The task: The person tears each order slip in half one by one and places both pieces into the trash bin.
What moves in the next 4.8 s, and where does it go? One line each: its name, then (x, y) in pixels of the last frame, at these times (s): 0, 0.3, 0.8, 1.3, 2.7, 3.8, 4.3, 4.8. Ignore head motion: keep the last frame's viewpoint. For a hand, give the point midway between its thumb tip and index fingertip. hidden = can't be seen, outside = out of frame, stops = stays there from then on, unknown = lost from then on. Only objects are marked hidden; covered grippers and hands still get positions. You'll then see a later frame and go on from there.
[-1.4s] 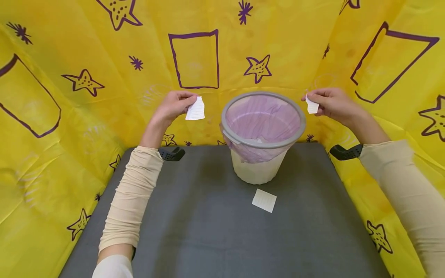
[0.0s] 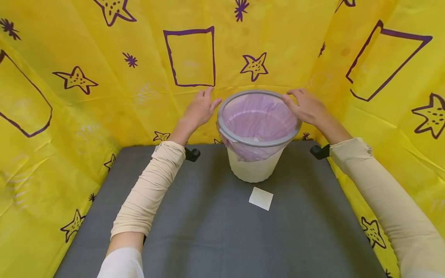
left hand: (215, 92) (189, 97) (168, 108) (164, 129) (238, 186) (253, 196) stops
right hand: (283, 94) (310, 97) (333, 103) (337, 123) (277, 180) (261, 199) stops

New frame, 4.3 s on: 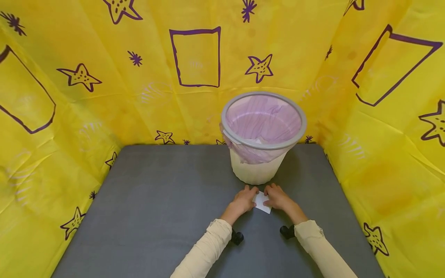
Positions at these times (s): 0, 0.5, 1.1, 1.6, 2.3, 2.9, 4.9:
white lined order slip: (262, 202) (262, 201) (260, 197) (255, 186) (250, 150) (246, 142) (239, 99)
left hand: (255, 200) (257, 201) (255, 193) (251, 174) (244, 134) (236, 125) (240, 90)
right hand: (263, 201) (263, 200) (259, 195) (252, 175) (248, 136) (249, 130) (283, 95)

